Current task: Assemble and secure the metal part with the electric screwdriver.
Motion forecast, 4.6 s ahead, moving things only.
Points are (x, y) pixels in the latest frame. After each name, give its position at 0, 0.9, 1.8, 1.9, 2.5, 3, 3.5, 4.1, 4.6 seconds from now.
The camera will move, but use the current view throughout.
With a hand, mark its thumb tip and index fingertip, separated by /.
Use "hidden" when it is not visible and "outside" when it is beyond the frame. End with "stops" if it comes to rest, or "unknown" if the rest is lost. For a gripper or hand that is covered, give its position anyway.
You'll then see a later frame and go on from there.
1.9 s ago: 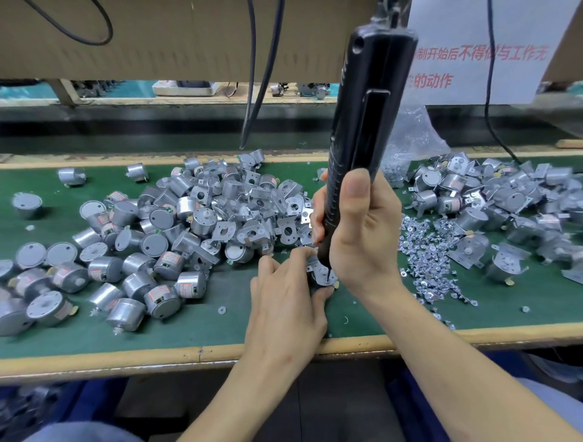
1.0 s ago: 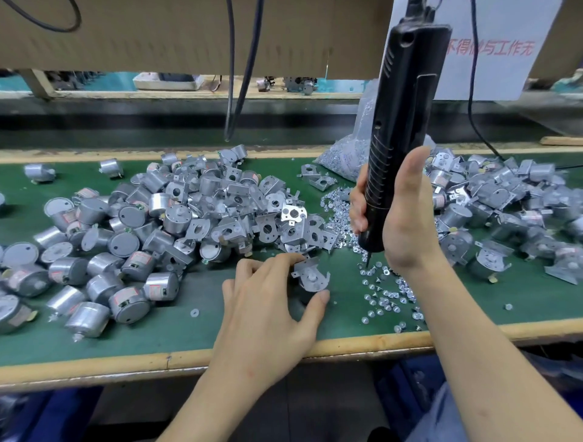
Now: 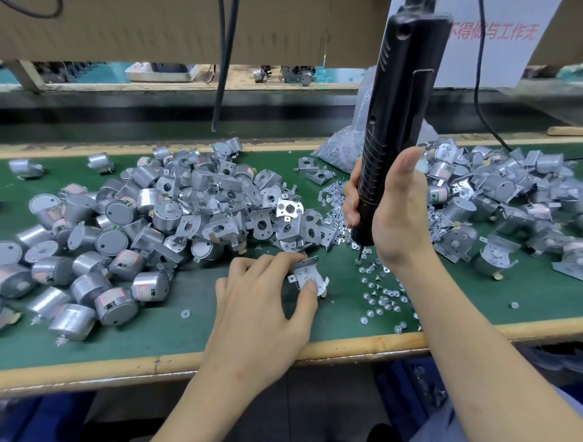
black electric screwdriver: (396, 126) (376, 99) (326, 112) (327, 113) (330, 103) (306, 71) (259, 34) stops
silver motor with mounted bracket: (308, 276) (308, 278) (309, 280) (309, 281) (308, 281) (308, 278) (333, 243) hidden hidden
small silver screw: (359, 262) (335, 260) (302, 271) (302, 271) (303, 276) hidden hidden hidden hidden
left hand: (316, 282)/(309, 262) (318, 298)/(304, 260) (318, 294)/(303, 254) (318, 295)/(303, 254) (318, 291)/(302, 255) (317, 292)/(299, 255) (322, 268)/(319, 216) (383, 268)/(368, 233) (211, 257)/(182, 236)
right hand: (417, 135)/(352, 180) (397, 107)/(325, 160) (338, 128)/(288, 178) (340, 130)/(289, 180) (334, 129)/(295, 193) (317, 159)/(297, 184) (326, 249)/(316, 234) (438, 149)/(393, 164) (242, 177)/(302, 125)

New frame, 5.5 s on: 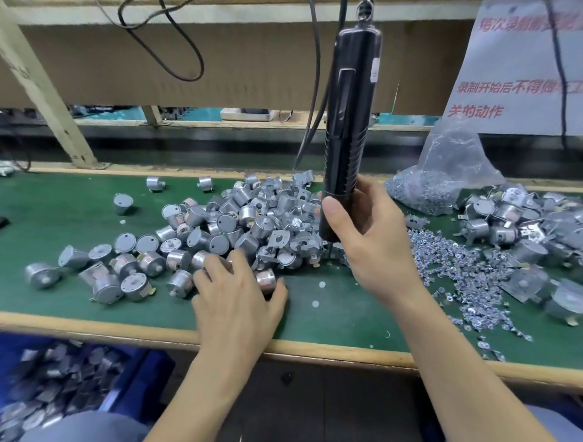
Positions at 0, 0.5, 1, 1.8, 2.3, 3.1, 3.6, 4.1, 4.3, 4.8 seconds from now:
black electric screwdriver: (348, 132) (413, 129) (483, 142) (468, 177) (464, 181) (473, 175) (466, 178) (478, 175) (469, 179) (470, 180)
round silver motor: (265, 281) (325, 286) (349, 292) (388, 301) stops
left hand: (281, 284)/(241, 272) (348, 298)/(318, 277) (350, 293)/(321, 275) (389, 309)/(385, 279) (391, 310)/(374, 287) (390, 304)/(374, 288) (389, 303)/(373, 289) (389, 304)/(373, 289) (389, 303)/(373, 289) (390, 302)/(360, 291)
right hand: (326, 200)/(333, 180) (376, 172)/(383, 166) (499, 145)/(431, 183) (479, 177)/(427, 205) (478, 183)/(420, 210) (483, 182)/(419, 207) (476, 182)/(424, 210) (482, 183)/(423, 209) (476, 185)/(420, 211) (482, 183)/(421, 209)

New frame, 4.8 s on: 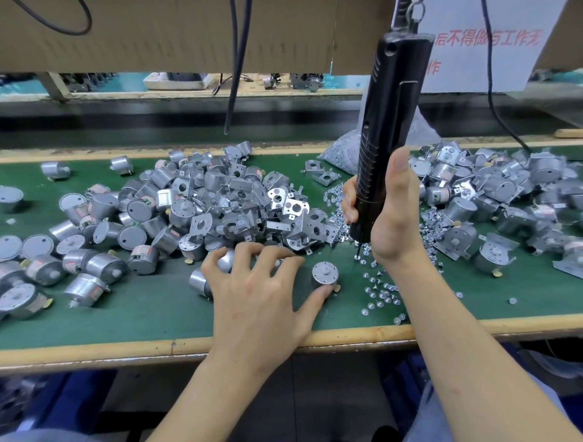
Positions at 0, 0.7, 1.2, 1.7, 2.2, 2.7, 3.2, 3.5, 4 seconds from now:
black electric screwdriver: (389, 135) (376, 114) (369, 116) (369, 113) (366, 114) (360, 136) (362, 125) (373, 113) (390, 108)
metal bracket with holes: hidden (274, 256) (291, 263) (277, 265) (287, 262) (274, 255) (297, 267) (323, 268) (326, 265)
small silver screw: (358, 258) (352, 255) (350, 258) (350, 258) (350, 257) (346, 261) (346, 257) (351, 257) (359, 254)
left hand: (325, 279)/(296, 270) (317, 286)/(283, 276) (286, 265)/(287, 257) (305, 272)/(300, 256) (333, 281)/(307, 271) (247, 302)/(273, 235) (326, 290)/(313, 210) (339, 289)/(324, 245) (345, 289)/(324, 236)
right hand: (399, 138)/(351, 175) (386, 123)/(344, 161) (381, 121)/(338, 160) (382, 124)/(339, 161) (374, 127)/(337, 163) (373, 139)/(329, 178) (376, 132)/(330, 171) (384, 126)/(336, 166) (406, 116)/(346, 159)

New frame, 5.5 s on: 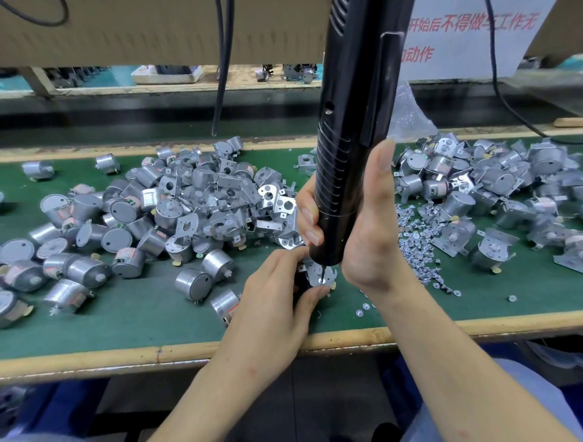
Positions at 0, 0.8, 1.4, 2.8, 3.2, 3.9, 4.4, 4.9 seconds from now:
black electric screwdriver: (355, 109) (345, 119) (391, 121) (382, 152) (384, 154) (379, 157) (384, 98) (338, 99)
small silver screw: hidden hidden hidden (355, 300) (356, 302) (356, 304) (341, 274) (315, 263)
right hand: (373, 133)/(306, 185) (352, 141)/(302, 208) (434, 141)/(336, 196) (409, 164)/(341, 211) (411, 169)/(336, 213) (407, 171)/(333, 219) (423, 113)/(318, 158) (363, 111)/(289, 153)

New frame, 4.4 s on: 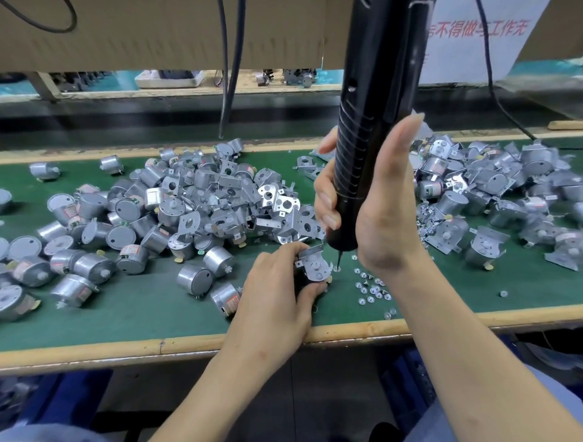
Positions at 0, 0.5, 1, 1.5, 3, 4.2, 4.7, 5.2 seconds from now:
black electric screwdriver: (375, 100) (333, 101) (342, 104) (335, 106) (265, 46) (285, 71) (365, 77) (376, 143)
round silver motor: (314, 272) (316, 273) (315, 273) (316, 272) (356, 241) hidden hidden hidden
round silver motor: (226, 299) (226, 299) (226, 299) (226, 299) (226, 299) (238, 308) (299, 270) (299, 276)
metal bracket with holes: (314, 263) (316, 265) (315, 265) (316, 264) (354, 230) hidden hidden hidden
small silver screw: (337, 269) (312, 259) (313, 258) (313, 260) hidden hidden hidden hidden
left hand: (324, 280)/(312, 247) (322, 281)/(312, 245) (321, 282)/(312, 245) (321, 282)/(312, 244) (357, 256)/(352, 202) (260, 302)/(238, 264) (310, 277)/(308, 244) (314, 285)/(302, 268)
right hand: (408, 113)/(314, 156) (354, 112)/(286, 152) (360, 112)/(293, 154) (349, 120)/(296, 168) (357, 228)/(345, 238) (258, 173)/(275, 159) (348, 113)/(320, 160) (401, 147)/(340, 212)

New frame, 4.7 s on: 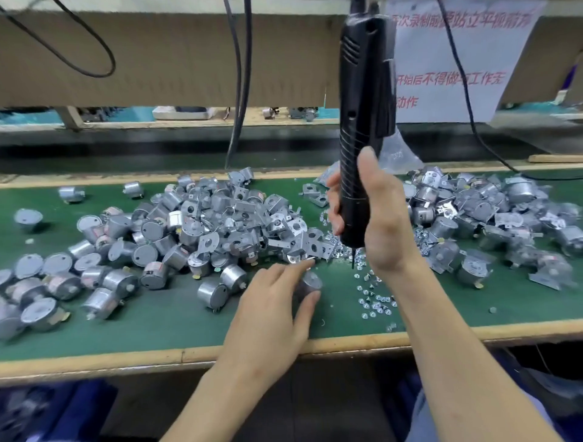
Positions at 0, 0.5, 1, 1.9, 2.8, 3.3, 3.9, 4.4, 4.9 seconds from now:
black electric screwdriver: (364, 128) (375, 178) (370, 165) (367, 171) (374, 171) (369, 175) (370, 168) (363, 159) (364, 146)
metal bracket with holes: hidden hidden hidden (307, 252) (299, 254) (298, 254) (281, 264) (297, 281) (292, 277)
left hand: (317, 292)/(315, 262) (320, 300)/(310, 284) (325, 291)/(310, 270) (325, 271)/(295, 225) (298, 262)/(292, 241) (300, 265)/(292, 248) (277, 262)/(289, 243) (310, 300)/(310, 268) (300, 293)/(300, 251)
right hand: (352, 154)/(328, 190) (394, 182)/(344, 234) (367, 172)/(345, 199) (394, 176)/(337, 216) (400, 174)/(340, 213) (393, 174)/(338, 216) (397, 170)/(337, 213) (390, 165)/(330, 206) (390, 153)/(329, 198)

